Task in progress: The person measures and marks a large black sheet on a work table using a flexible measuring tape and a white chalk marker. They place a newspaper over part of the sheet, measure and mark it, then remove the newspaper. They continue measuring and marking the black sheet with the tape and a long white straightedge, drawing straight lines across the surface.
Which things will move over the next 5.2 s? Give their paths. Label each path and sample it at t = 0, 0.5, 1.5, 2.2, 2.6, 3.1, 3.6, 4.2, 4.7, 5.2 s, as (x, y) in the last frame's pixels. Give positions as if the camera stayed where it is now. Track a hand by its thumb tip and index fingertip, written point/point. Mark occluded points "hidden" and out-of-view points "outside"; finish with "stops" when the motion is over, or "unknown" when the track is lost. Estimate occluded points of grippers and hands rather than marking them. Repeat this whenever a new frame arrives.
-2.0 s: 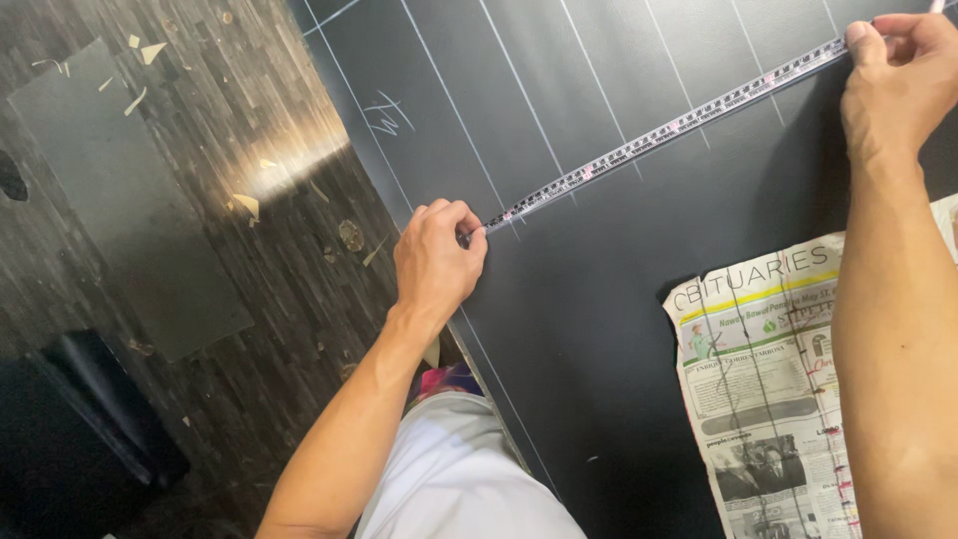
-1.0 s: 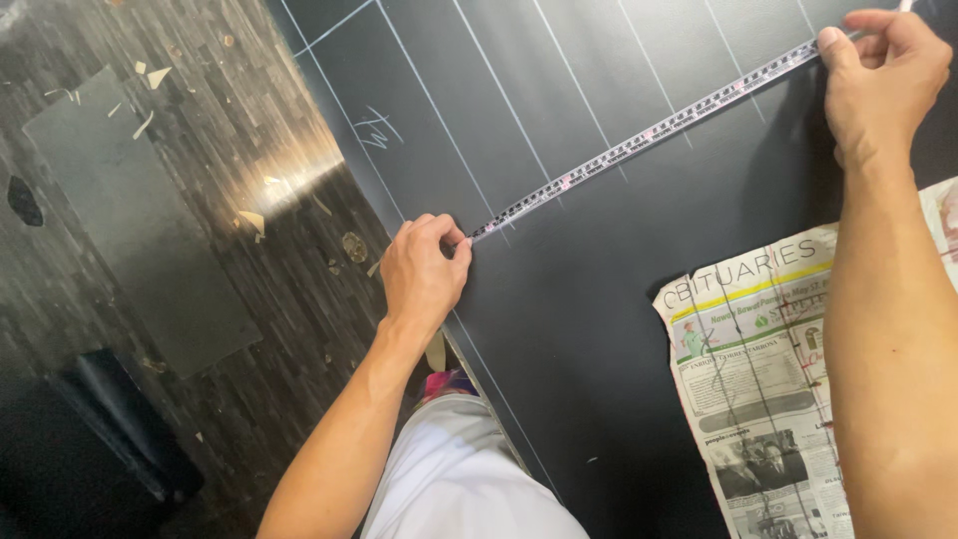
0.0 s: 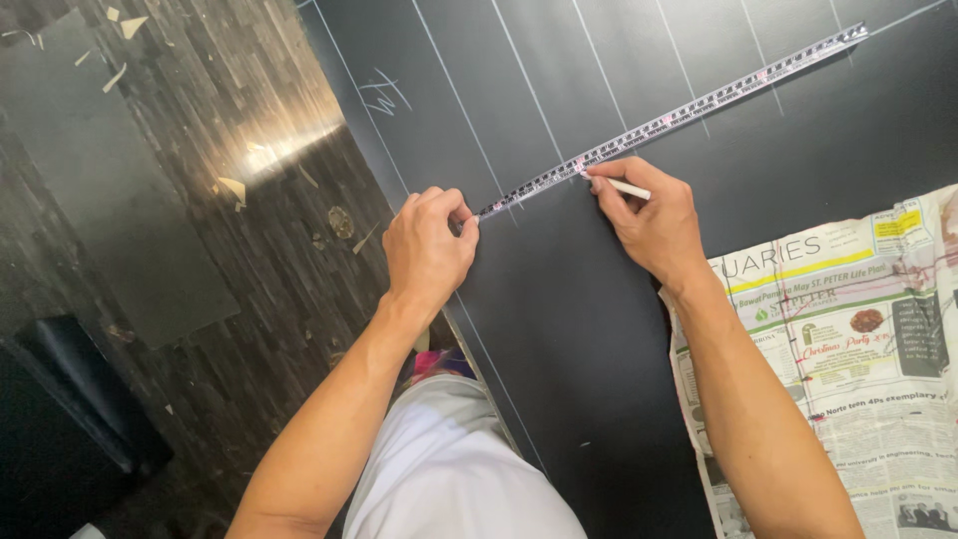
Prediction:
measuring tape: (668, 121) (670, 116) (672, 127) (672, 123) (666, 130) (656, 127) (664, 122) (661, 118) (659, 122) (654, 100)
white chalk marker: (617, 184) (624, 185) (696, 160) (691, 155) (684, 155) (778, 116) (753, 118) (752, 110) (838, 98) (831, 53)
right hand: (598, 179)/(592, 172) (601, 179)/(601, 174) (674, 150)/(668, 148) (667, 154)/(668, 150) (664, 148)/(666, 139) (761, 99)/(752, 103) (732, 114)/(734, 108) (729, 103)/(732, 96) (807, 74)/(799, 74) (810, 44)/(805, 46)

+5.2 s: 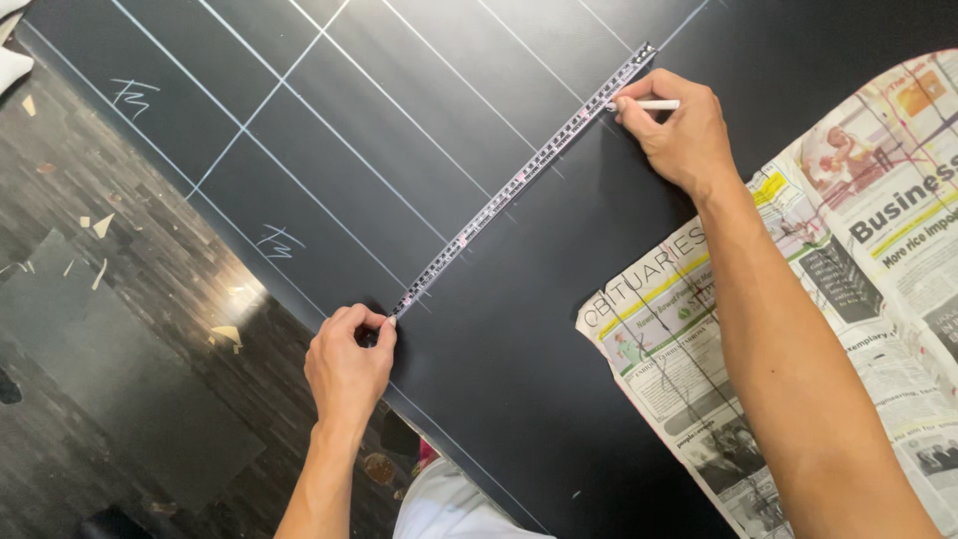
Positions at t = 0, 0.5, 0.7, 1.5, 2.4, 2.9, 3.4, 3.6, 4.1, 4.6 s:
measuring tape: (519, 180) (522, 182) (513, 184) (503, 166) (494, 174) (521, 244) (829, 522) (878, 528) (900, 502) (885, 499)
white chalk marker: (645, 105) (646, 105) (672, 88) (669, 27) (854, 227) (857, 436) outside outside (939, 493) (922, 496)
left hand: (392, 321)/(380, 330) (390, 319)/(378, 328) (390, 319)/(377, 328) (389, 310)/(380, 319) (377, 314)/(366, 323) (414, 387)/(406, 386) outside outside outside outside
right hand: (624, 104)/(625, 104) (621, 102)/(622, 102) (648, 80)/(646, 82) (645, 26)/(646, 31) (831, 218)/(823, 190) (793, 436)/(827, 407) (950, 439)/outside (943, 472)/outside (883, 488)/(922, 468) (871, 494)/(906, 472)

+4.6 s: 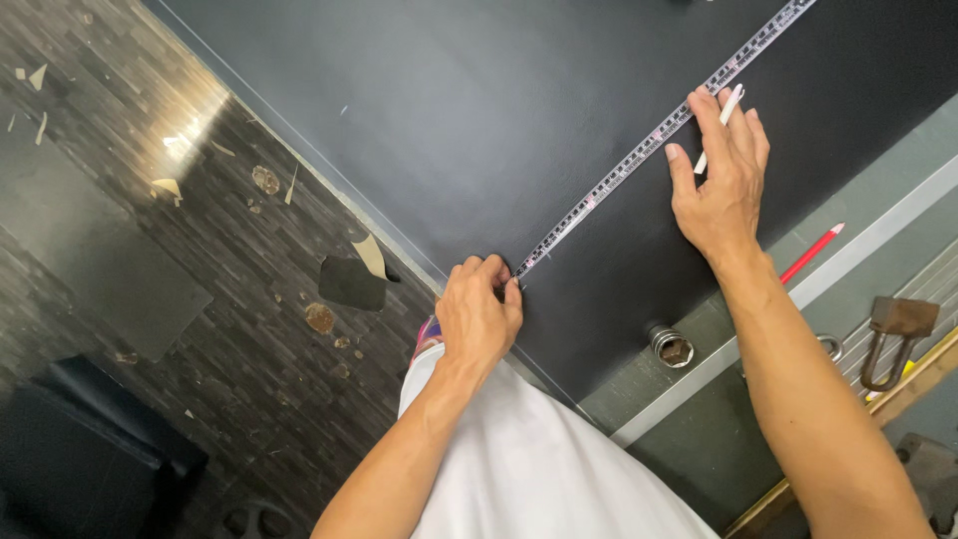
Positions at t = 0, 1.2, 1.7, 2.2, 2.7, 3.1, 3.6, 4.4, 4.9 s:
measuring tape: (668, 129) (612, 173) (628, 152) (636, 157) (621, 155) (616, 157) (610, 159) (608, 171) (613, 173)
white chalk marker: (718, 129) (833, 33) (826, 26) (819, 19) (812, 12) (803, 11) (796, 5) (785, 25) (746, 85)
left hand: (513, 283)/(504, 281) (502, 320)/(491, 325) (499, 301)/(489, 301) (498, 300)/(487, 302) (498, 304)/(488, 307) stops
right hand: (673, 151)/(694, 98) (827, 7)/(797, 18) (857, 10)/(846, 11) unknown

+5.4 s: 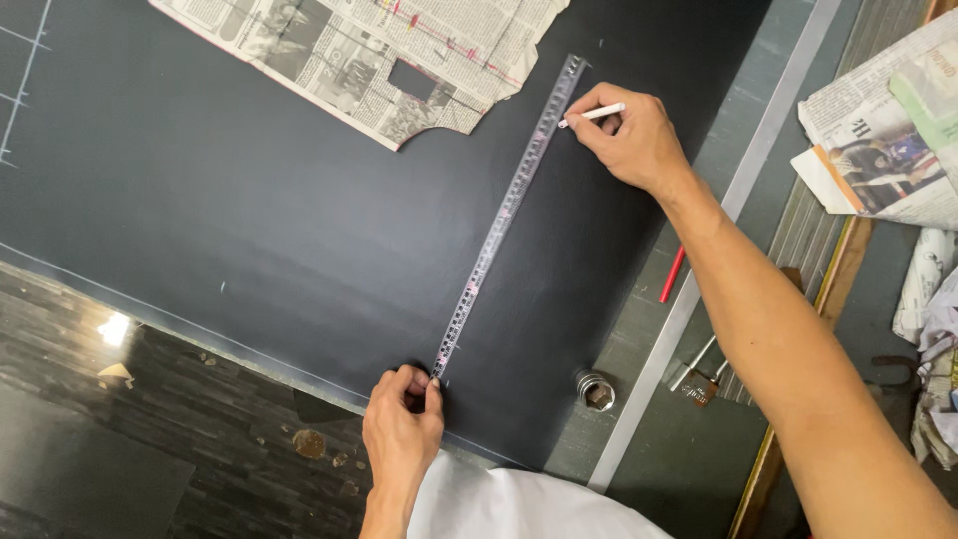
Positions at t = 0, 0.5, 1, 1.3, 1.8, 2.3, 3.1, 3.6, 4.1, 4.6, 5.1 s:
measuring tape: (504, 216) (509, 216) (504, 217) (507, 213) (513, 212) (507, 212) (521, 216) (520, 214) (514, 212) (519, 215) (524, 216)
white chalk marker: (593, 115) (595, 116) (586, 126) (568, 170) (567, 174) (567, 175) (545, 238) (544, 241) (541, 238) (512, 288) (517, 292)
right hand: (574, 119)/(575, 121) (572, 120)/(575, 123) (563, 131)/(567, 133) (549, 177)/(543, 170) (547, 183)/(541, 174) (545, 187)/(543, 180) (529, 246)/(519, 234) (528, 251)/(521, 243) (524, 251)/(520, 242) (497, 298)/(488, 287) (504, 303)/(499, 294)

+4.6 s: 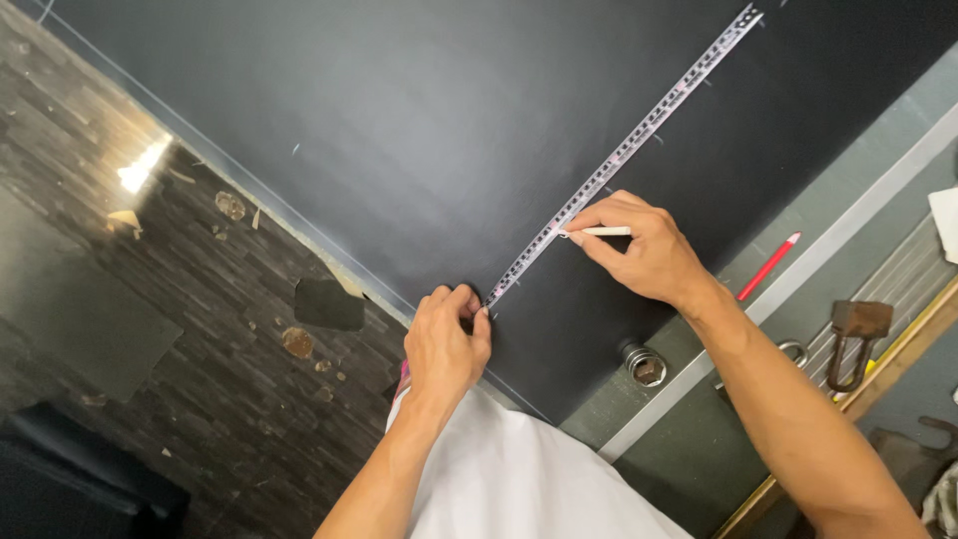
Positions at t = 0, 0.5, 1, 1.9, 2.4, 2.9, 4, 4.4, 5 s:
measuring tape: (618, 156) (624, 157) (607, 170) outside outside outside outside outside outside
white chalk marker: (597, 231) (600, 236) (595, 239) (655, 73) outside outside outside outside outside
left hand: (484, 313)/(474, 315) (490, 314)/(479, 316) (489, 319)/(479, 320) outside outside outside outside outside outside
right hand: (579, 238)/(571, 225) (583, 246)/(579, 235) (578, 247)/(572, 239) (640, 61)/(627, 45) outside outside outside outside outside

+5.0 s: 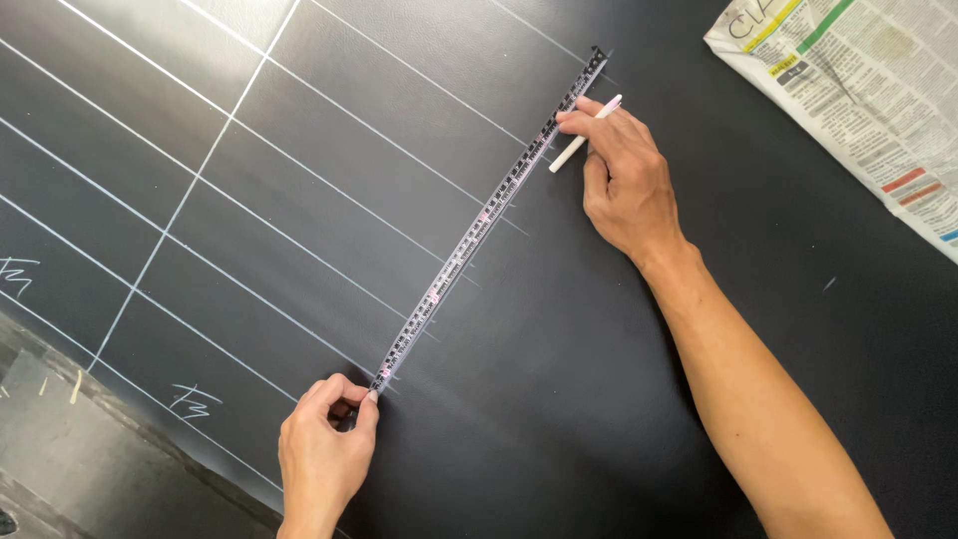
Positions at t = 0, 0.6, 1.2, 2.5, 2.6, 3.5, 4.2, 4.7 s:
measuring tape: (485, 217) (485, 217) (477, 214) (472, 204) (483, 215) (796, 429) outside (944, 524)
white chalk marker: (585, 133) (672, 63) (653, 29) (643, 8) (661, 28) outside outside outside
left hand: (372, 397)/(363, 406) (376, 398)/(364, 406) (365, 402)/(355, 407) (367, 398)/(358, 406) (371, 398)/(360, 405) outside outside outside
right hand: (600, 151)/(566, 124) (654, 70)/(640, 55) (628, 34)/(622, 32) (619, 11)/(614, 17) (622, 13)/(620, 20) outside outside outside

